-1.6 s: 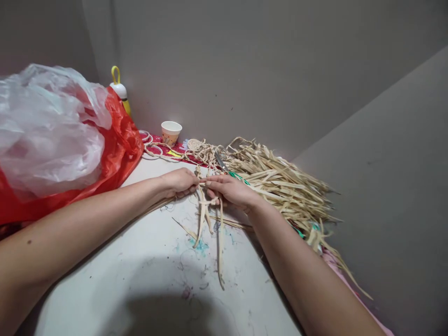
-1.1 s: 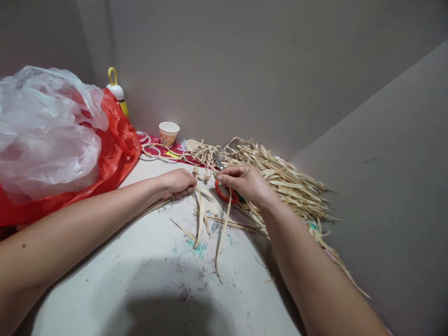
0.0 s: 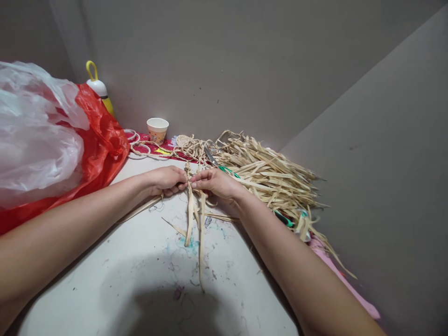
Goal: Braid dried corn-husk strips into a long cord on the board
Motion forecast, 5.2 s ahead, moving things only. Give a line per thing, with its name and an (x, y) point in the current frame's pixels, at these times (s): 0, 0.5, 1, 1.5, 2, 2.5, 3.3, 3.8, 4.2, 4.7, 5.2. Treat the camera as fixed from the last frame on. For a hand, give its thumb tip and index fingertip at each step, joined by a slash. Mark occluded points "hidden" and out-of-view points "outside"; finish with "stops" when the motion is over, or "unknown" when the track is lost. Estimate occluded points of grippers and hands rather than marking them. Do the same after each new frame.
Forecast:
long single corn-husk strip: (202, 233) (196, 240) (193, 240) (191, 235) (190, 235) (190, 237) (227, 212) (207, 242) (209, 239) (207, 239) (208, 234)
right hand: (190, 187)/(191, 183) (188, 184)/(193, 185) (188, 187)/(193, 185) (190, 182)/(195, 182) (188, 184)/(195, 184) (192, 190)/(193, 181) (240, 171)/(242, 171) (192, 187)/(195, 182) (193, 185)/(193, 179) (190, 184)/(194, 187) (191, 183)/(196, 182)

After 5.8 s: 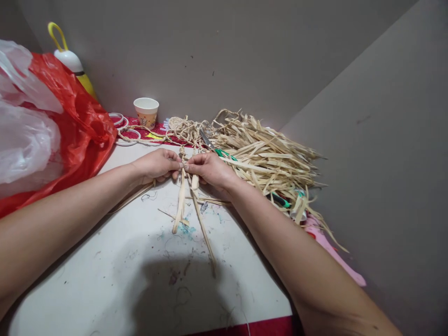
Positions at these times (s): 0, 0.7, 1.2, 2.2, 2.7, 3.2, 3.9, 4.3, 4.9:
long single corn-husk strip: (202, 225) (213, 216) (239, 210) hidden hidden hidden hidden hidden hidden
right hand: (182, 168)/(186, 171) (185, 174)/(185, 166) (188, 171)/(188, 179) (174, 178)/(179, 192) (181, 165)/(182, 171) (180, 169)/(182, 173) (181, 170)/(183, 174) (183, 170)/(184, 174) (183, 170)/(189, 173)

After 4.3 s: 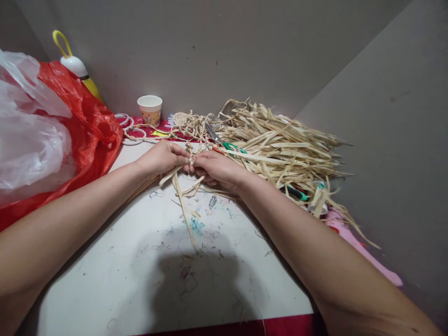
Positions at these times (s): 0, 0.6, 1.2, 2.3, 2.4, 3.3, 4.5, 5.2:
left hand: (191, 164)/(195, 165) (188, 168)/(193, 169) (189, 165)/(181, 172) (205, 149)/(194, 163) unknown
right hand: (189, 166)/(190, 170) (190, 166)/(195, 168) (188, 168)/(192, 170) (190, 165)/(193, 168) (189, 164)/(192, 167) (185, 169)/(186, 174) (188, 175)/(187, 184) (187, 159)/(188, 169)

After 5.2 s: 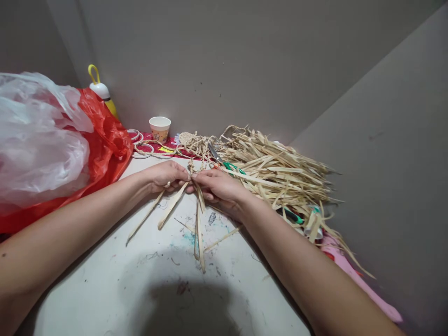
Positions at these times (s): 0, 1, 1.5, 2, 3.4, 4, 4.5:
braided corn-husk cord with loose strands: (192, 176) (193, 180) (194, 178) (207, 185) (194, 184) stops
left hand: (193, 181)/(187, 183) (188, 182)/(182, 189) (193, 206)/(196, 208) (197, 195)/(193, 204) (194, 187)/(194, 192) (193, 187)/(189, 191) (195, 186)/(189, 186)
right hand: (192, 176)/(192, 184) (191, 184)/(194, 189) (192, 186)/(205, 187) (193, 185)/(196, 188) (195, 190)/(195, 196) (197, 194)/(202, 204) (190, 198)/(193, 209)

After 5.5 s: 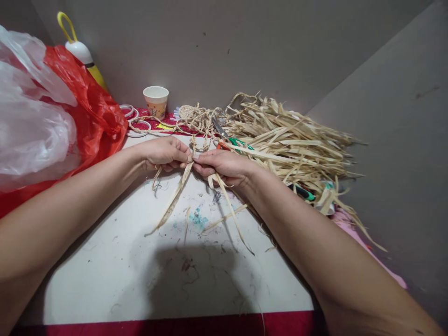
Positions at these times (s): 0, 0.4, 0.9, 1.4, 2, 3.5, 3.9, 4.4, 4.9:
left hand: (195, 165)/(190, 166) (185, 164)/(181, 169) (192, 165)/(187, 168) (187, 206)/(195, 195) (194, 163)/(195, 167) (192, 170)/(184, 172) (194, 169)/(193, 173) (193, 170)/(189, 172) (191, 171)/(188, 177)
right hand: (191, 158)/(199, 169) (192, 166)/(198, 171) (192, 165)/(203, 165) (192, 165)/(196, 168) (190, 165)/(196, 169) (190, 182)/(194, 191) (189, 224)/(204, 233) (188, 163)/(195, 174) (192, 168)/(202, 175)

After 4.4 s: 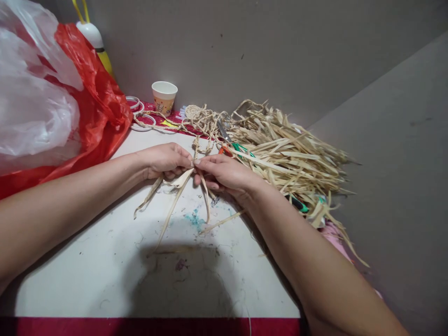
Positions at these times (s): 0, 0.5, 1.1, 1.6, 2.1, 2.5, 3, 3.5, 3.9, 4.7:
braided corn-husk cord with loose strands: (194, 163) (195, 164) (196, 165) (194, 166) (205, 182) (195, 166) (197, 168) (198, 169) (198, 169) (195, 165)
left hand: (196, 170)/(193, 171) (194, 171)/(190, 177) (194, 177)/(186, 181) (188, 187)/(192, 186) (197, 149)/(194, 158) (196, 173)/(198, 175) (197, 172)/(195, 176) (200, 173)/(196, 177) (199, 173)/(197, 178) (198, 170)/(193, 172)
right hand: (192, 163)/(198, 174) (194, 168)/(204, 175) (195, 169)/(203, 174) (193, 172)/(208, 177) (195, 170)/(205, 173) (194, 168)/(198, 175) (195, 174)/(201, 181) (202, 177)/(206, 185) (200, 175)/(210, 186) (187, 224)/(202, 231)

